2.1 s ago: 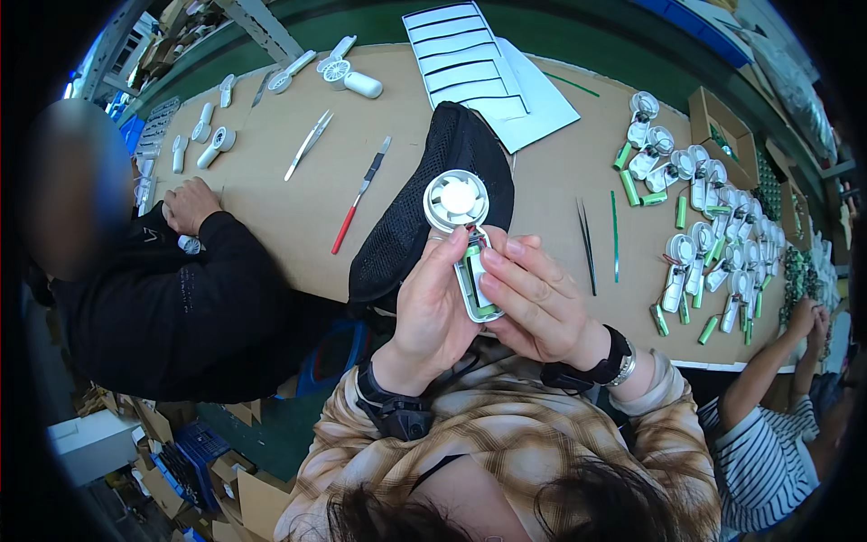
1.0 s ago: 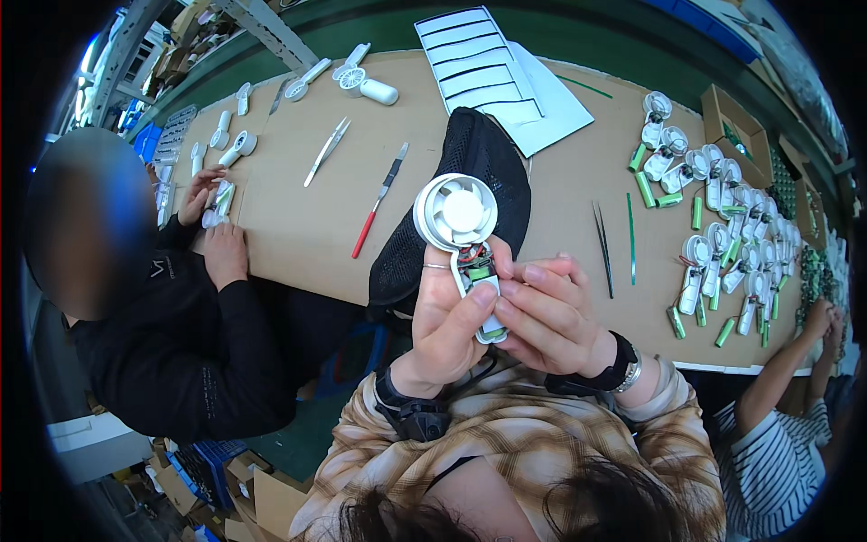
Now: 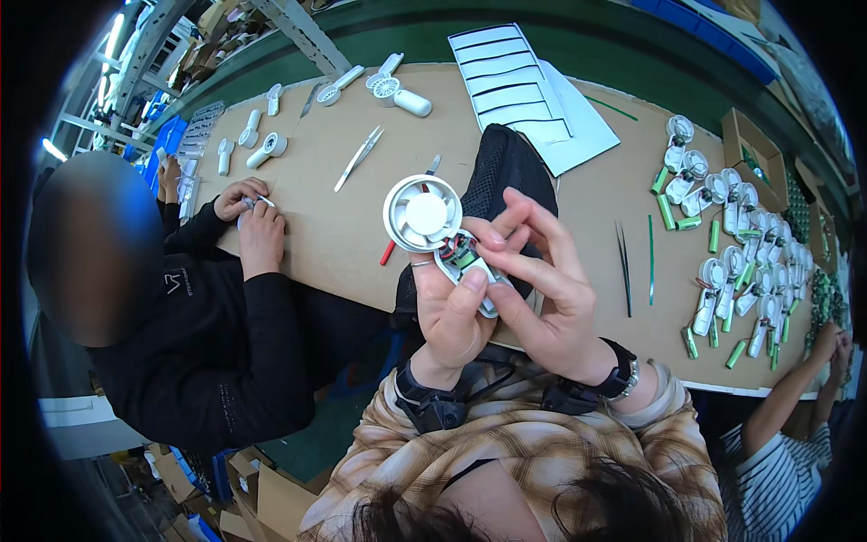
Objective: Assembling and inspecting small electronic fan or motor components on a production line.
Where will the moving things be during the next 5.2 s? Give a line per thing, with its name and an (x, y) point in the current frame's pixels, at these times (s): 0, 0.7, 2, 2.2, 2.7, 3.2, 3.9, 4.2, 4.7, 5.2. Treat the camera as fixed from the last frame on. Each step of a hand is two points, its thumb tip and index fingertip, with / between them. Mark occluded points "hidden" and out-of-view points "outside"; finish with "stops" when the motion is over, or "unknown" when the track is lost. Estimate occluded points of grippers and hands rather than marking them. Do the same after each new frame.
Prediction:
white mini fan with green battery: (446, 244) (451, 243) (442, 261) (438, 269) (453, 256) (458, 251) (491, 279) (501, 290) stops
left hand: (479, 271)/(432, 192) (466, 258)/(461, 188) (441, 276)/(447, 215) (437, 306)/(450, 238) (450, 291)/(455, 224) (436, 246)/(477, 245) (467, 261)/(518, 270) (487, 268)/(529, 269) (498, 274)/(534, 283) (501, 290)/(530, 277)
right hand: (488, 291)/(485, 253) (493, 283)/(484, 252) (488, 324)/(481, 277) (483, 342)/(481, 293) (489, 332)/(487, 285) (504, 309)/(486, 266) (534, 299)/(526, 278) (540, 306)/(530, 286) (546, 310)/(536, 294) (539, 312)/(543, 301)

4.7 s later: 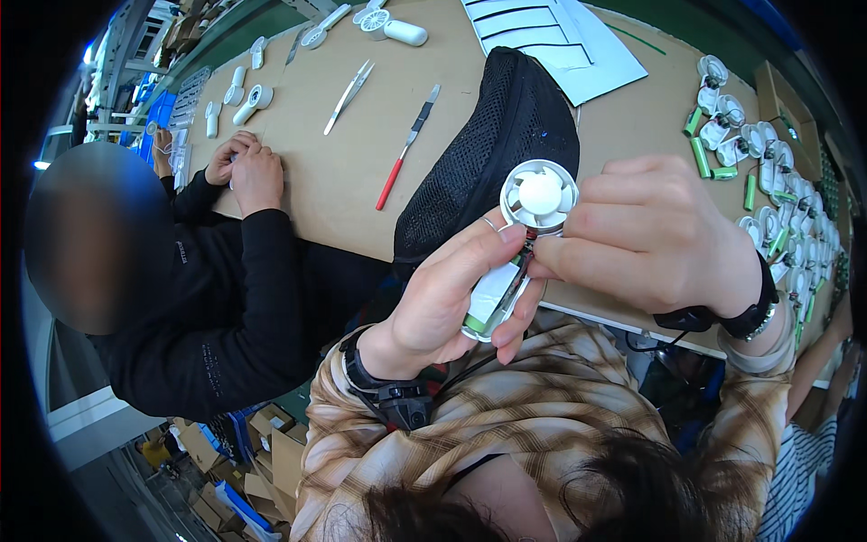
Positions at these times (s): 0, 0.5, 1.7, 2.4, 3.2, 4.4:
white mini fan with green battery: (522, 247) (518, 243) (502, 249) (491, 237) (495, 237) (588, 228)
left hand: (509, 221)/(555, 232) (513, 241)/(550, 224) (490, 232)/(530, 220) (498, 240)/(512, 197) (469, 218)/(523, 207) (575, 257)/(560, 158)
right hand: (571, 268)/(559, 247) (561, 268)/(567, 256) (556, 303)/(533, 260) (545, 305)/(525, 256) (560, 303)/(547, 265) (624, 301)/(640, 279)

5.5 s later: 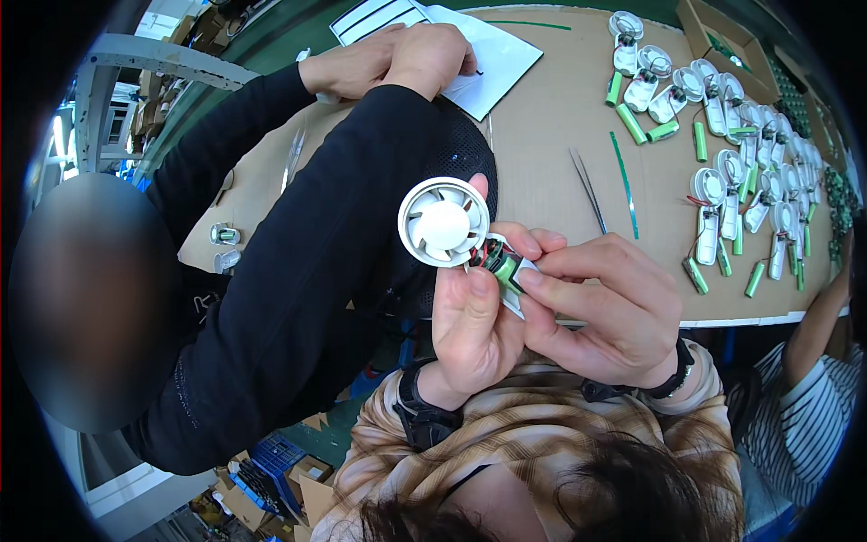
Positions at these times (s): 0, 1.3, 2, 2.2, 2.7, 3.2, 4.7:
white mini fan with green battery: (473, 245) (469, 242) (469, 240) (463, 244) (437, 228) (267, 201) (301, 191)
white mini fan with green battery: (625, 43) (625, 43) (625, 43) (625, 43) (625, 43) (625, 43) (607, 32)
left hand: (470, 279)/(470, 183) (465, 264)/(466, 182) (485, 257)/(476, 188) (485, 259)/(469, 186) (468, 241)/(450, 181) (275, 203)/(287, 190) (519, 269)/(516, 207)
right hand: (535, 291)/(536, 280) (524, 295)/(516, 277) (520, 305)/(518, 272) (521, 297)/(524, 262) (498, 284)/(492, 244) (560, 237)/(547, 191) (594, 17)/outside

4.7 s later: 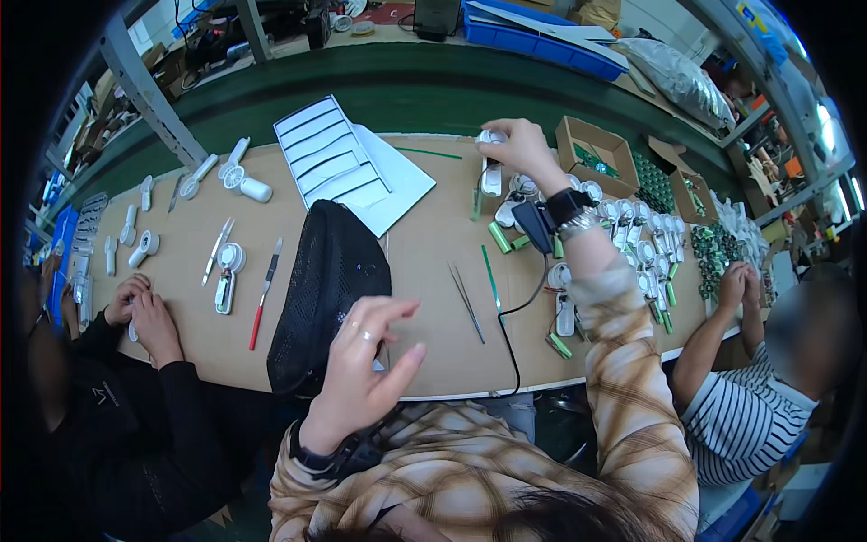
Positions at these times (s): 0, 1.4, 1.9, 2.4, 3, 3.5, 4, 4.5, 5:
white mini fan with green battery: (490, 163) (423, 303) (426, 312) (422, 314) (374, 337) (321, 411) (356, 395) (446, 327) (440, 324)
red-handled blade tool: (266, 293) (266, 293) (266, 293) (266, 293) (266, 293) (268, 302) (221, 309) (534, 300) (505, 342)
left hand: (411, 348)/(409, 304) (421, 301)/(451, 312) (416, 306)/(455, 307) (425, 321)/(447, 295) (390, 345)/(411, 337) (334, 420)/(345, 397) (365, 400)/(373, 384) (450, 339)/(444, 321) (436, 343)/(430, 323)
right hand: (482, 150)/(489, 133) (454, 306)/(453, 290) (452, 322)/(446, 305) (449, 327)/(443, 317) (452, 309)/(437, 294) (273, 307)/(265, 304) (245, 297)/(231, 285) (576, 289)/(552, 285) (531, 364)/(519, 350)

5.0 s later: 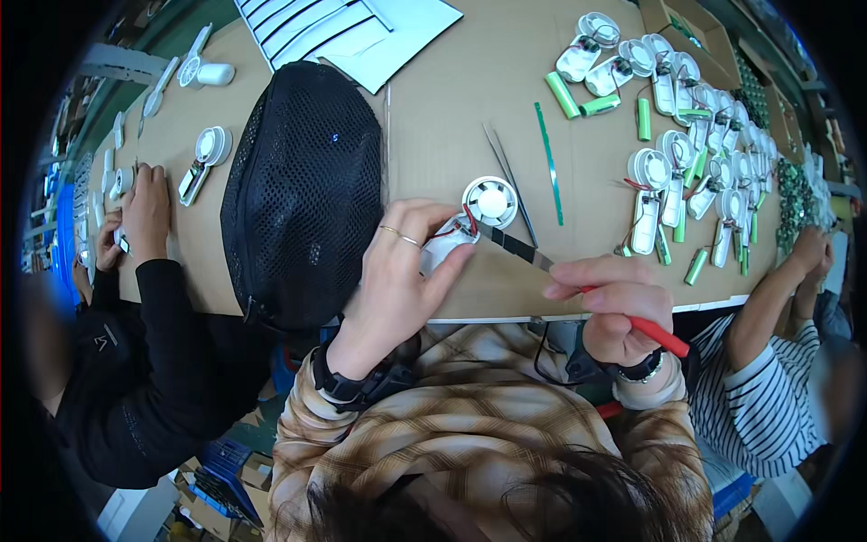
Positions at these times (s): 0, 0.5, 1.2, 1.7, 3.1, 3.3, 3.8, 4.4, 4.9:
red-handled blade tool: (576, 285) (552, 288) (564, 279) (541, 272) (569, 253) (570, 257) (564, 270) stops
left hand: (462, 246)/(453, 216) (457, 243)/(461, 224) (455, 244)/(465, 223) (461, 251)/(466, 224) (463, 228)/(466, 217) (460, 225)/(459, 216) (453, 222)/(452, 217) (454, 217)/(449, 213) (466, 218)/(456, 214)
right hand: (613, 334)/(593, 293) (580, 352)/(577, 315) (628, 347)/(612, 307) (584, 330)/(578, 296) (589, 284)/(570, 259) (586, 292)/(570, 265) (556, 279)/(552, 293) (550, 280)/(549, 287) (551, 283)/(552, 282)

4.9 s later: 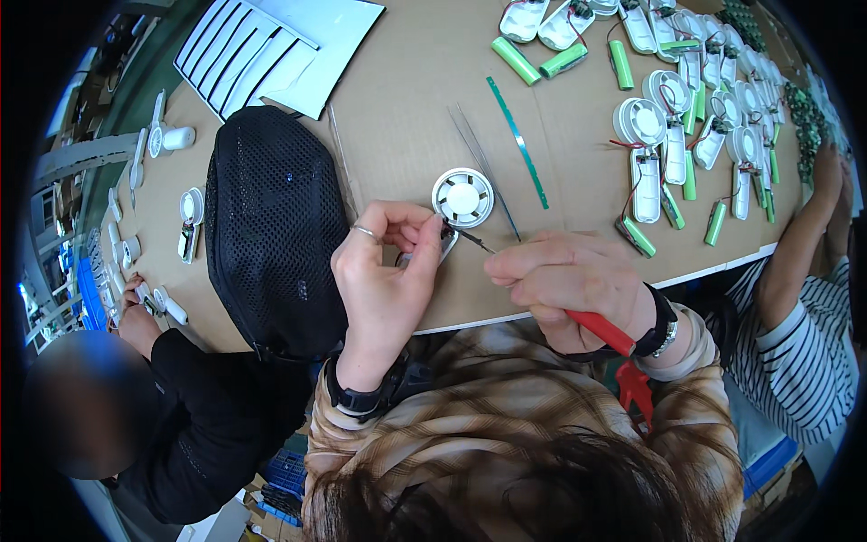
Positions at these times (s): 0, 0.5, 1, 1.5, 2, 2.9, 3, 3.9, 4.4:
red-handled blade tool: (534, 282) (542, 272) (546, 269) (545, 272) (543, 280) (566, 300) (567, 300) (531, 307) (545, 285)
left hand: (437, 224)/(425, 223) (433, 233)/(440, 214) (434, 228)/(435, 217) (433, 243)/(437, 228) (444, 239)/(437, 223) (443, 233)/(441, 224) (443, 233)/(441, 224) (444, 235)/(440, 225) (454, 243)/(443, 225)
right hand: (522, 292)/(522, 292) (531, 280)/(525, 277) (534, 277)/(525, 269) (543, 279)/(531, 271) (547, 284)/(535, 291) (567, 305)/(571, 324) (566, 304)/(570, 324) (522, 307)/(517, 314) (542, 298)/(530, 289)

